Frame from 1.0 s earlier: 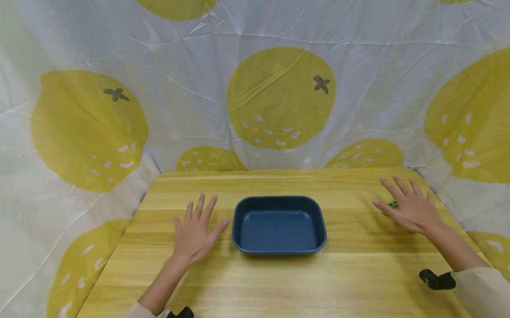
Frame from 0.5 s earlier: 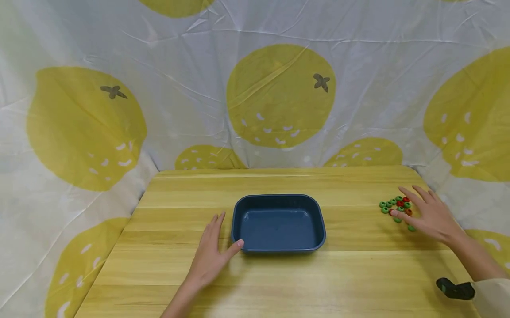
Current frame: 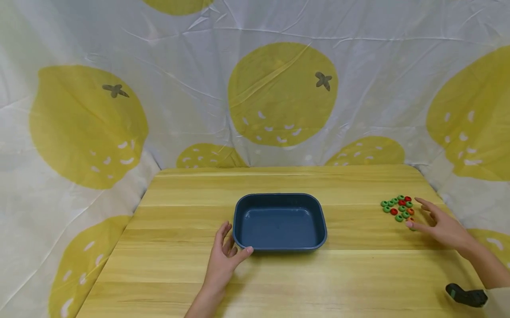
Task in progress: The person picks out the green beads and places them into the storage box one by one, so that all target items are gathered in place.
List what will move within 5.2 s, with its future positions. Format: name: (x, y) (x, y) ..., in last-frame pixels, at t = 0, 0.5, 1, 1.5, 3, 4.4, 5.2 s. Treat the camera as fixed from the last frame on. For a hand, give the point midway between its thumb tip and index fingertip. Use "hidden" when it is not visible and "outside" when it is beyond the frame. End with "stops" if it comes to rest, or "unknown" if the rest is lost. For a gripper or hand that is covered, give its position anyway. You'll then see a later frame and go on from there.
green bead: (412, 228) (412, 228) (413, 226) (413, 219) (328, 191) (272, 194) (249, 217)
right hand: (409, 210) (409, 222) (409, 228) (406, 219) (323, 193) (267, 198) (245, 200)

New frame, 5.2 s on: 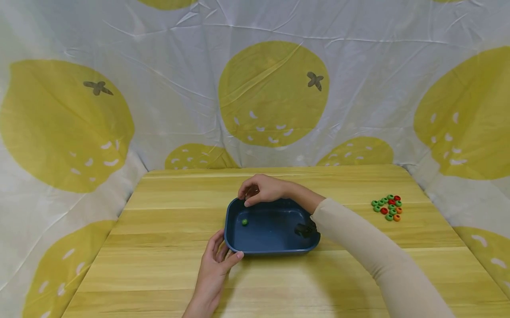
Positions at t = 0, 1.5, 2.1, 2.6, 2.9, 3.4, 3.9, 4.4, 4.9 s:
right hand: (237, 202) (294, 192) (322, 193) (344, 194) (357, 194) (377, 203) (387, 216) (394, 215) (386, 218)

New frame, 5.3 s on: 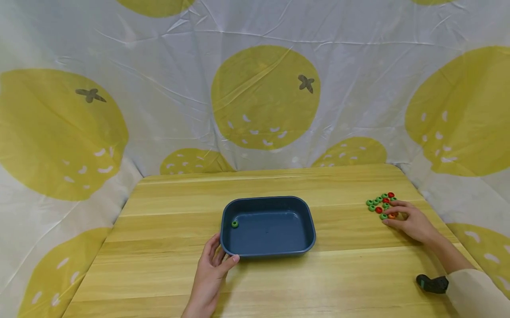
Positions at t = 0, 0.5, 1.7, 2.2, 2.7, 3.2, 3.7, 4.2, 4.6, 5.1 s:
green bead: (383, 216) (386, 213) (356, 196) (333, 195) (317, 192) (299, 188) (281, 188) (257, 191) (242, 197) (237, 252)
right hand: (380, 219) (382, 216) (351, 197) (328, 196) (312, 195) (295, 191) (277, 192) (252, 195) (237, 201) (237, 201)

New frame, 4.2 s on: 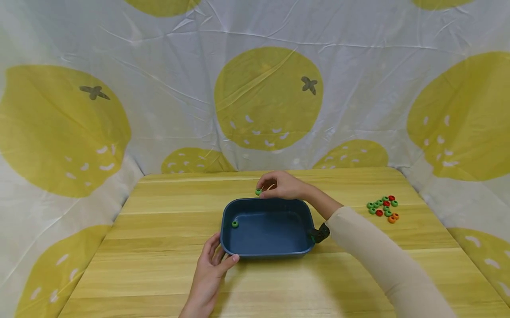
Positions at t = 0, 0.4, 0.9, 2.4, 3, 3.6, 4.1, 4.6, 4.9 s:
green bead: (258, 192) (243, 198) (237, 252) stops
right hand: (253, 195) (238, 201) (238, 201) (307, 189) (329, 186) (361, 181) (390, 191) (396, 204) (391, 205)

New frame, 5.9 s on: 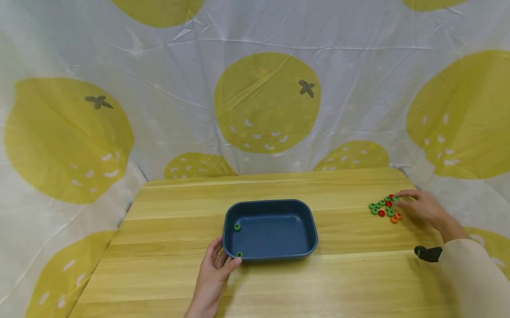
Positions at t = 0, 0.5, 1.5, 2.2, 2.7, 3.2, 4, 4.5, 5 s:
green bead: (396, 199) (381, 192) (342, 189) (322, 191) (305, 192) (287, 194) (257, 201) (239, 205) (296, 238)
right hand: (390, 199) (376, 195) (337, 191) (318, 193) (300, 194) (283, 196) (253, 202) (235, 206) (232, 207)

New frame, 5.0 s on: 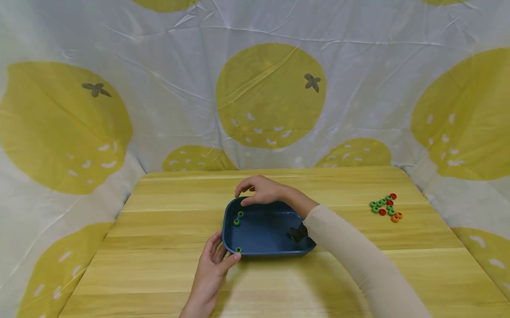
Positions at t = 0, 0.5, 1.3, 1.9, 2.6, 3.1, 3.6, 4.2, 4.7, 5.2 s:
right hand: (232, 202) (244, 200) (279, 189) (306, 189) (333, 188) (351, 183) (372, 185) (385, 202) (388, 210) (386, 213)

